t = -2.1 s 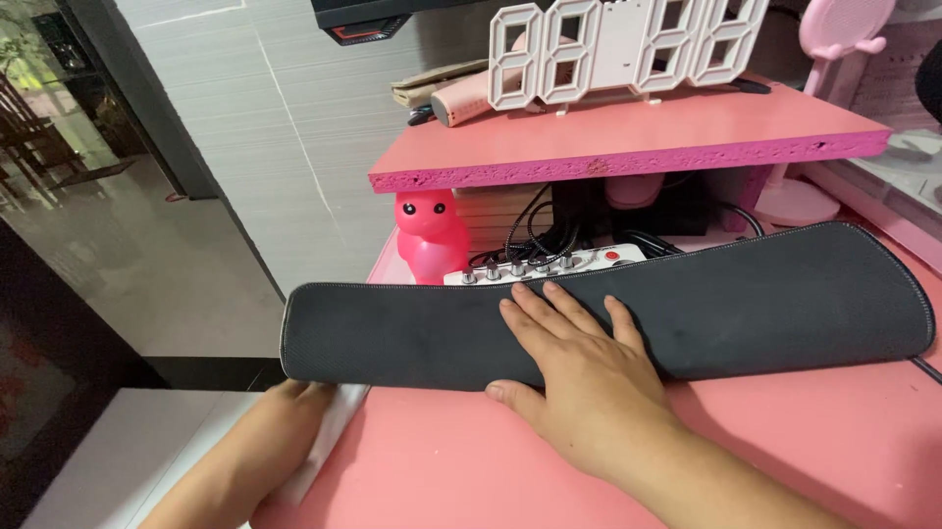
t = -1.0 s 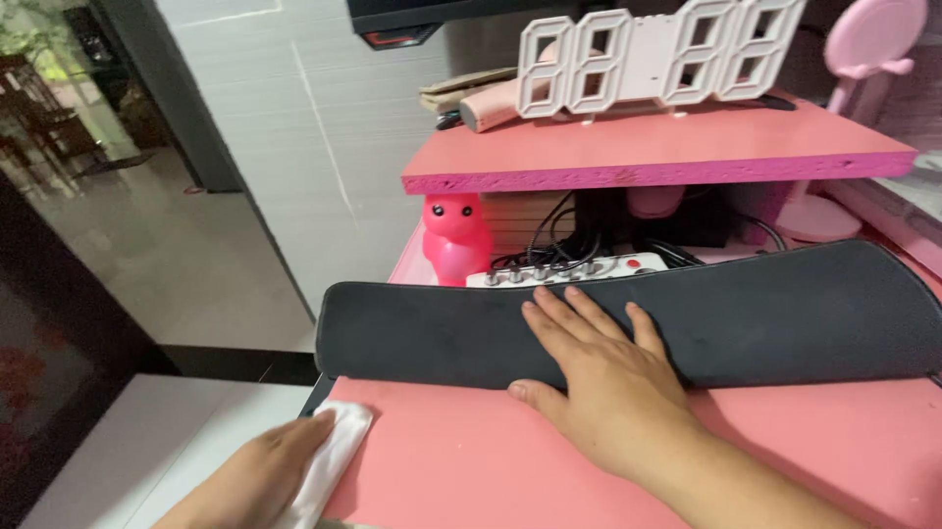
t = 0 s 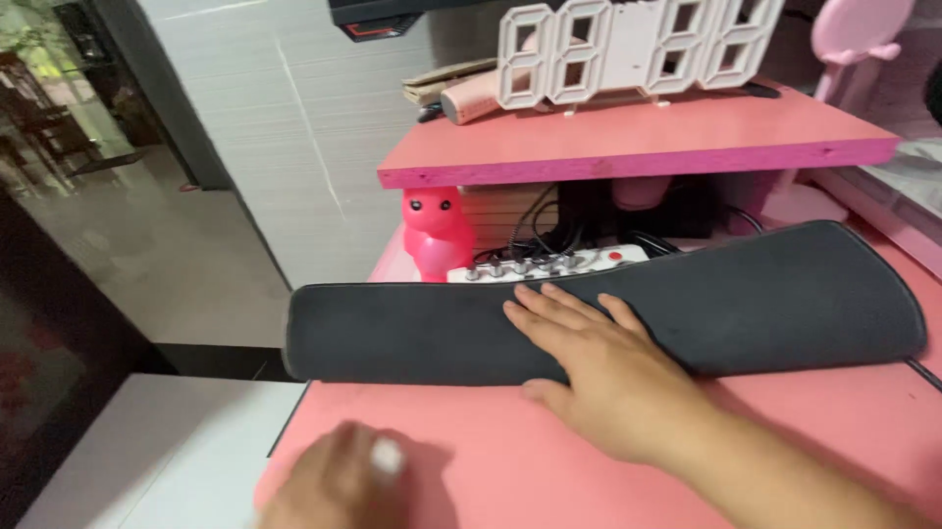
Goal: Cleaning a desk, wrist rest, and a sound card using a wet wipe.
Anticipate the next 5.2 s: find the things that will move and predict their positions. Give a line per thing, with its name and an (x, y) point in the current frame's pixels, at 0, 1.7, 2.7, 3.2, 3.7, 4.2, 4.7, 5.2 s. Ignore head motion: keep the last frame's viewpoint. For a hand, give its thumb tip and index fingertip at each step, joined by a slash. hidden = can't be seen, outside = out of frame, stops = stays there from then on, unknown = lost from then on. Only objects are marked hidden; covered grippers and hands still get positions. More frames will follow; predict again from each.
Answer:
white wet wipe: (386, 457) (914, 520) outside (904, 319) (811, 293) (762, 257) (550, 238) (483, 305)
pink desk mat with black underside: (603, 323) (595, 408) stops
white sound card: (548, 266) (548, 266) (670, 379) (653, 284) (661, 295) (644, 275) (568, 320) (548, 360)
left hand: (374, 453)/(359, 422) (450, 273)/(455, 272) (517, 435)/(518, 367) (583, 397)/(503, 313) (647, 387)/(516, 311) (581, 414)/(524, 316) (451, 397)/(579, 341) (450, 319)/(534, 288)
right hand: (532, 386)/(518, 300) outside outside/(873, 267) (858, 233)/(821, 154) (880, 141)/(810, 173) (830, 80)/(754, 113) (548, 93)/(545, 81) (462, 215)/(484, 168)

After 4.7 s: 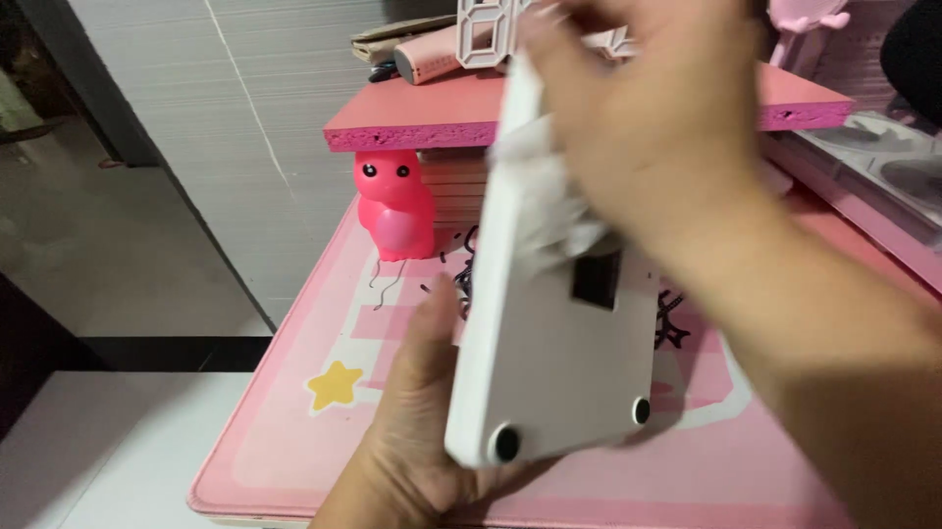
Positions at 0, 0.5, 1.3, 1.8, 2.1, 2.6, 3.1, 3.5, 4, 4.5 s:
white wet wipe: (542, 198) (469, 271) (470, 370) (496, 208) (467, 248) (625, 190) (506, 215) (538, 214) (559, 199) (484, 387)
white sound card: (559, 287) (532, 333) (529, 285) hidden hidden hidden (511, 339) (491, 346) (498, 346) (492, 332)
left hand: (437, 369)/(567, 311) (429, 291)/(517, 259) (397, 257)/(468, 237) unknown
right hand: (546, 31)/(542, 19) (447, 171)/(471, 119) (484, 411)/(475, 316) (531, 236)/(514, 156) (515, 296)/(488, 211) (641, 211)/(647, 167) (534, 241)/(506, 183) (567, 243)/(550, 204) (582, 226)/(578, 176) (559, 442)/(509, 406)

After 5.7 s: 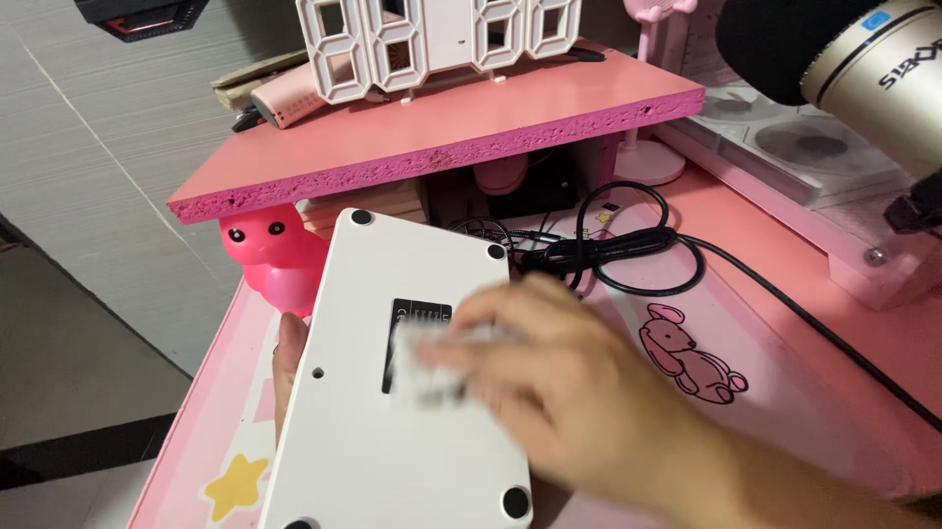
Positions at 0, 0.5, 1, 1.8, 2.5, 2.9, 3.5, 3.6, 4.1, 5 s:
white wet wipe: (427, 364) (360, 468) (472, 262) (476, 296) (463, 361) (500, 170) (706, 86) (721, 82) (805, 86) (716, 53)
white sound card: hidden hidden hidden (421, 385) (440, 389) (509, 348) (581, 283) (579, 279) (603, 248) (565, 224)
right hand: (487, 395)/(416, 365) (446, 477)/(367, 438) (512, 281)/(478, 249) (514, 328)/(478, 293) (527, 379)/(476, 338) (521, 205)/(481, 137) (700, 91)/outside (697, 99)/outside (774, 71)/outside (701, 50)/outside

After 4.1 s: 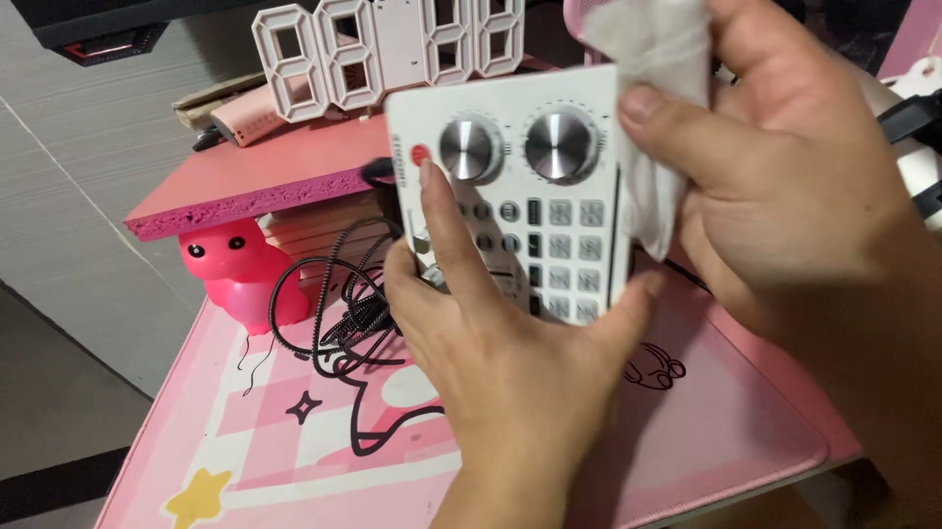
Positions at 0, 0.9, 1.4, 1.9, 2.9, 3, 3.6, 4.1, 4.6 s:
white wet wipe: (659, 103) (604, 76) (620, 296) (603, 286) (608, 236) (601, 300) (603, 311) (607, 219) (573, 45)
white sound card: (515, 242) (494, 225) (502, 222) (494, 212) (514, 224) (508, 217) (512, 222) (505, 220) (494, 222)
left hand: (644, 291)/(414, 178) (495, 68)/(493, 88) (547, 59)/(505, 94) (533, 45)/(491, 86) (503, 56)/(494, 105) (498, 51)/(489, 101) (499, 57)/(487, 102) (494, 54)/(481, 91) (458, 129)/(458, 100)
right hand: (634, 91)/(622, 21) (590, 74)/(563, 17) (607, 228)/(575, 229) (597, 230)/(581, 238) (602, 205)/(578, 202) (595, 259)/(574, 258) (598, 274)/(583, 252) (601, 223)/(590, 194) (591, 62)/(562, 40)

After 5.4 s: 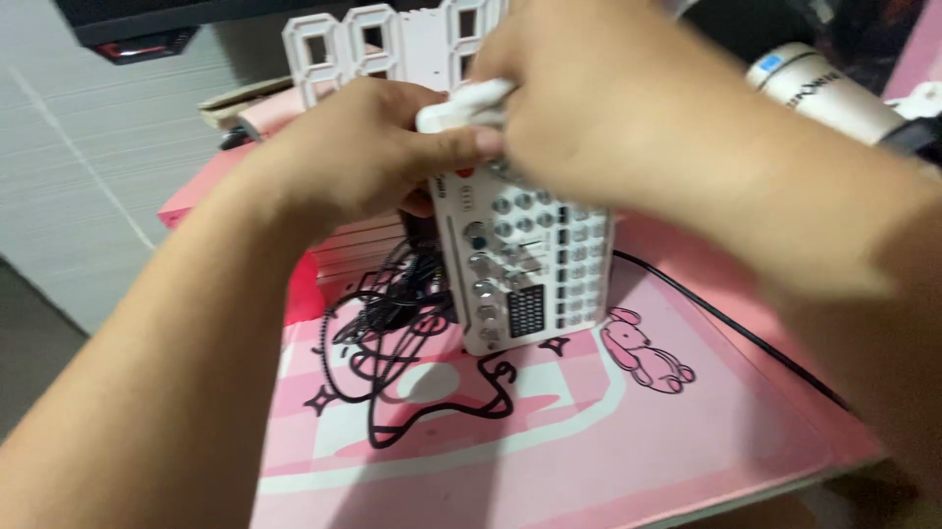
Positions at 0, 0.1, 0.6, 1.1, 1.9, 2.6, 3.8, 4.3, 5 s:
white wet wipe: (467, 106) (448, 117) (557, 105) (605, 86) (643, 263) (658, 278) (609, 390) (636, 150) (580, 248)
white sound card: (523, 228) (536, 250) (530, 232) (531, 231) (545, 232) (526, 218) (500, 211) (517, 271) (521, 290)
left hand: (490, 150)/(479, 160) (488, 154)/(481, 154) (506, 153)/(489, 170) (507, 145)/(483, 166) (603, 96)/(531, 139) (521, 74)/(500, 146) (534, 40)/(481, 106) (575, 128)/(515, 174) (524, 130)/(525, 150)
right hand: (526, 122)/(489, 98) (494, 135)/(455, 105) (585, 111)/(533, 90) (609, 88)/(580, 63) (632, 213)/(603, 204) (654, 242)/(624, 224) (596, 362)/(568, 358) (625, 130)/(614, 119) (578, 246)/(558, 219)

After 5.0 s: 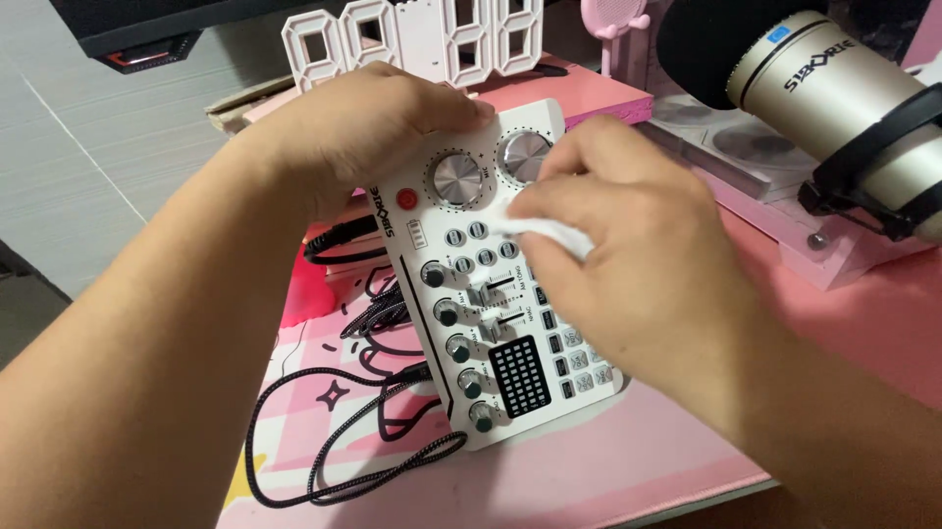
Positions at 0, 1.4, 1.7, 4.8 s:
white wet wipe: (545, 232) (607, 291) (616, 237) (513, 123)
white sound card: (493, 279) (487, 254) (488, 253) (482, 259)
right hand: (542, 230)/(520, 203) (593, 235)/(591, 221) (593, 192)/(580, 184) (457, 104)/(456, 106)

